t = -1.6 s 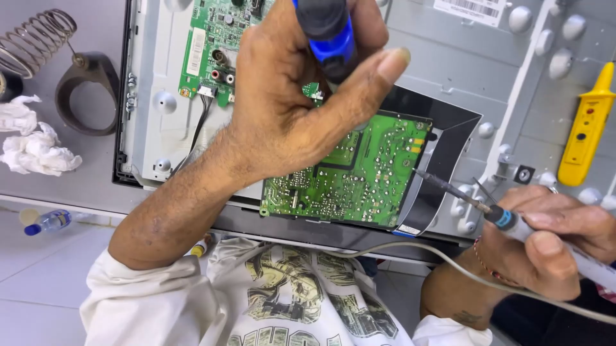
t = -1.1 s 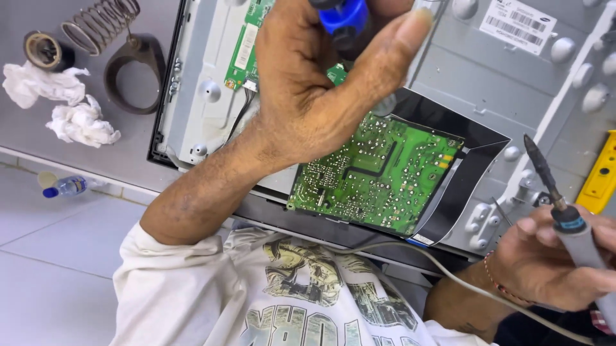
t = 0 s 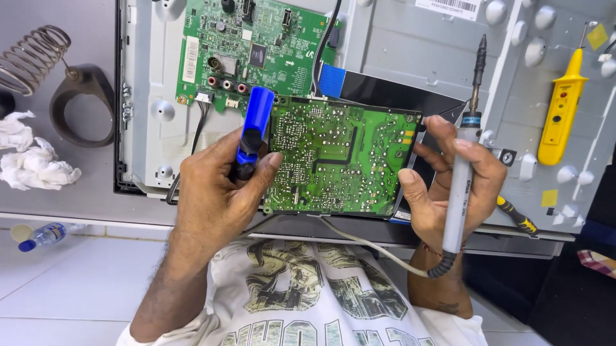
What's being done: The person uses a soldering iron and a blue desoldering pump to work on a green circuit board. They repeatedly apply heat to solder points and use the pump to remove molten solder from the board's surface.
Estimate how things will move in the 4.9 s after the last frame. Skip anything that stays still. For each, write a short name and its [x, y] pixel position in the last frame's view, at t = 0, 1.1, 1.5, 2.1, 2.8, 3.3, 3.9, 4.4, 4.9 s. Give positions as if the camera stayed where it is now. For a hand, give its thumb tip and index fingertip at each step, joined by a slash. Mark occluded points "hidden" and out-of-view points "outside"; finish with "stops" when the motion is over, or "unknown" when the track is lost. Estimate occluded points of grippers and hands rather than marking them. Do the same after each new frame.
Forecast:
grey soldering iron: [465, 159] [471, 133] [479, 155] [475, 165] [485, 243] [484, 265] [478, 227] [492, 268] [480, 279]
blue desoldering pump: [248, 152] [249, 158] [246, 176] [247, 171] [242, 270] [238, 277] [240, 245] [241, 276] [243, 278]
green and yellow power circuit board: [339, 159] [340, 161] [348, 174] [344, 176] [354, 242] [349, 250] [352, 228] [347, 246] [344, 248]
left hand: [277, 157]/[260, 169] [283, 173]/[264, 171] [283, 186]/[271, 163] [281, 181]/[267, 175] [264, 282]/[275, 239] [258, 261]/[271, 244] [259, 236]/[271, 223] [262, 268]/[271, 243] [261, 258]/[272, 243]
right hand: [404, 172]/[460, 148] [405, 152]/[465, 121] [404, 178]/[475, 146] [408, 180]/[471, 155] [442, 264]/[472, 263] [467, 286]/[450, 240] [406, 243]/[475, 243] [470, 279]/[470, 235] [466, 299]/[450, 250]

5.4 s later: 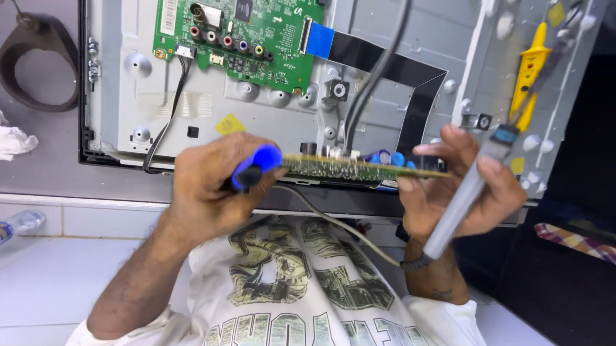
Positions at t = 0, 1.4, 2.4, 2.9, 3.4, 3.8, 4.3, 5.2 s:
grey soldering iron: [484, 165] [482, 112] [478, 167] [474, 155] [468, 156] [466, 153] [486, 156] [496, 122]
blue desoldering pump: [250, 175] [239, 114] [242, 107] [281, 84] [401, 27] [377, 24] [362, 72] [379, 9]
green and yellow power circuit board: [356, 167] [333, 123] [333, 120] [338, 130] stops
left hand: [283, 173]/[278, 166] [285, 124]/[267, 117] [283, 122]/[276, 102] [321, 67]/[315, 108] [461, 7]/outside outside [400, 18]/[387, 8] outside
right hand: [410, 173]/[482, 174] [474, 148]/[507, 79] [487, 170]/[484, 159] [483, 159]/[480, 143] [476, 160]/[471, 143] [475, 158]/[470, 142] [450, 169]/[475, 156] [463, 111]/[491, 103]

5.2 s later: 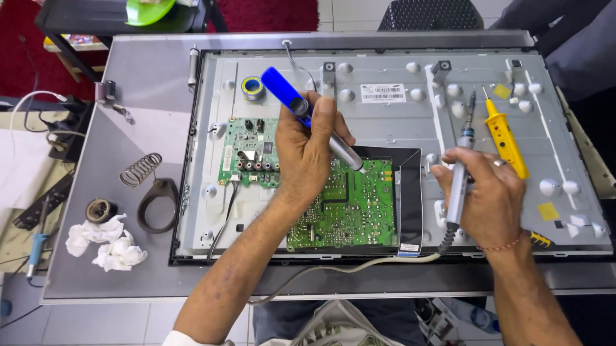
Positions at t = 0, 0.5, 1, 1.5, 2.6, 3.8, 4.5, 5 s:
grey soldering iron: [461, 168] [468, 205] [460, 218] [457, 221] [462, 214] [470, 214] [461, 214] [455, 214]
blue desoldering pump: [313, 120] [327, 126] [320, 128] [313, 129] [300, 129] [269, 181] [268, 174] [265, 126]
left hand: [326, 101]/[325, 106] [342, 111]/[341, 115] [331, 108]/[334, 113] [317, 109]/[319, 110] [325, 94]/[318, 117] [304, 184]/[297, 164] [302, 172]/[302, 154] [286, 100]/[292, 95]
right hand: [432, 167]/[448, 156] [476, 215]/[469, 191] [462, 219]/[456, 208] [465, 222]/[459, 210] [477, 216]/[470, 202] [484, 216]/[477, 208] [472, 215]/[467, 204] [464, 213]/[461, 204]

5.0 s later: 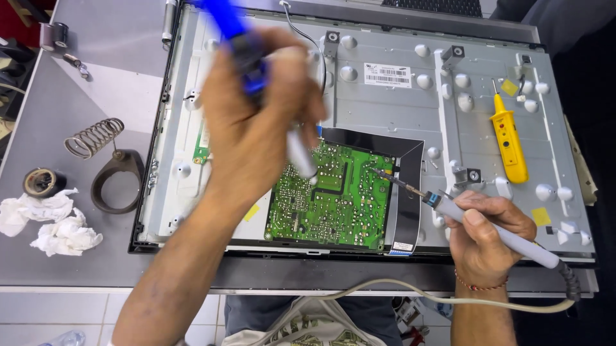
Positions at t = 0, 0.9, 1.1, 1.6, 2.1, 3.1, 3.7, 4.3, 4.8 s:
grey soldering iron: [458, 214] [454, 213] [453, 213] [451, 215] [450, 214] [444, 221] [443, 222] [437, 228] [435, 227]
blue desoldering pump: [262, 91] [343, 92] [343, 90] [346, 92] [347, 93] [361, 101] [352, 92] [360, 100] [365, 98]
left hand: [294, 57]/[301, 52] [370, 87]/[361, 88] [371, 88]/[363, 87] [371, 91]/[365, 87] [374, 91]/[367, 86] [390, 97]/[377, 97] [381, 86]/[369, 78] [388, 95]/[375, 85] [395, 97]/[378, 90]
right hand: [469, 214]/[466, 204] [465, 216]/[461, 204] [462, 214]/[458, 204] [460, 216]/[457, 207] [460, 216]/[458, 208] [449, 222]/[452, 215] [449, 225]/[452, 217] [437, 228]/[441, 220] [439, 229]/[443, 221]

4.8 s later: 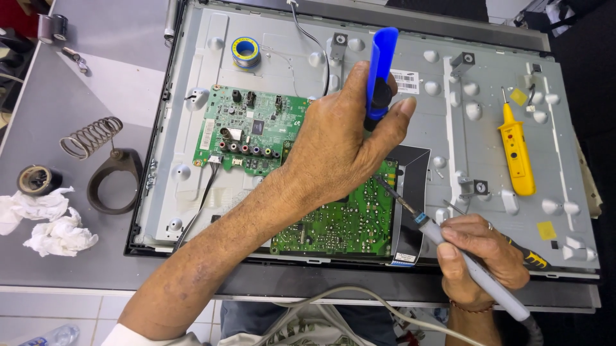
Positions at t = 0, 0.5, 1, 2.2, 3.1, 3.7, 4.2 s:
grey soldering iron: [440, 239] [442, 240] [440, 236] [459, 268] [419, 246] [410, 244] [402, 243]
blue desoldering pump: [375, 108] [382, 107] [299, 97] [223, 217] [206, 221] [188, 228] [261, 231]
green and yellow power circuit board: [335, 204] [335, 204] [335, 204] [305, 219] [280, 225] [268, 238] [281, 226]
left hand: [407, 108]/[389, 99] [411, 107]/[393, 102] [336, 97]/[337, 88] [268, 214]/[238, 216] [241, 210]/[226, 203] [222, 217]/[195, 184] [281, 239]/[269, 197]
right hand: [444, 242]/[448, 234] [446, 243]/[450, 234] [442, 239]/[447, 231] [474, 282]/[474, 272] [429, 256]/[432, 243] [419, 250]/[421, 238] [408, 246]/[410, 237]

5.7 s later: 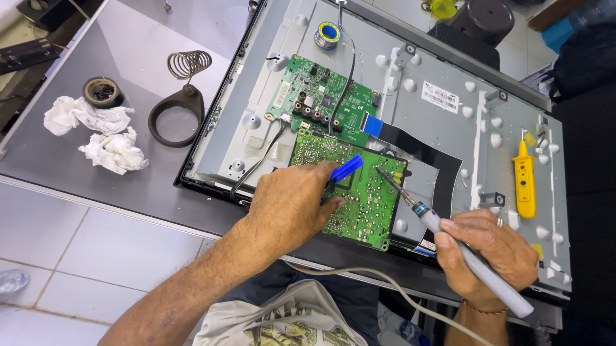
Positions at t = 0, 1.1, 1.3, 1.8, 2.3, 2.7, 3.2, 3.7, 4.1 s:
grey soldering iron: [439, 228] [442, 225] [445, 223] [449, 220] [444, 223] [442, 226] [445, 224] stops
blue desoldering pump: [329, 185] [330, 183] [330, 183] [331, 183] [329, 181] [326, 180] [328, 130] [329, 109] [333, 120]
left hand: [341, 202]/[332, 175] [340, 202]/[332, 175] [339, 201]/[332, 175] [340, 202]/[330, 177] [339, 200]/[327, 178] [339, 196]/[320, 180] [349, 99]/[350, 121] [345, 79]/[362, 74] [350, 88]/[366, 92]
right hand: [438, 230]/[443, 225] [444, 225]/[450, 220] [450, 222]/[457, 217] [460, 214]/[462, 216] [450, 222]/[453, 219] [444, 226]/[452, 222] [448, 226]/[455, 216] [446, 221]/[451, 217] [453, 222]/[455, 216]

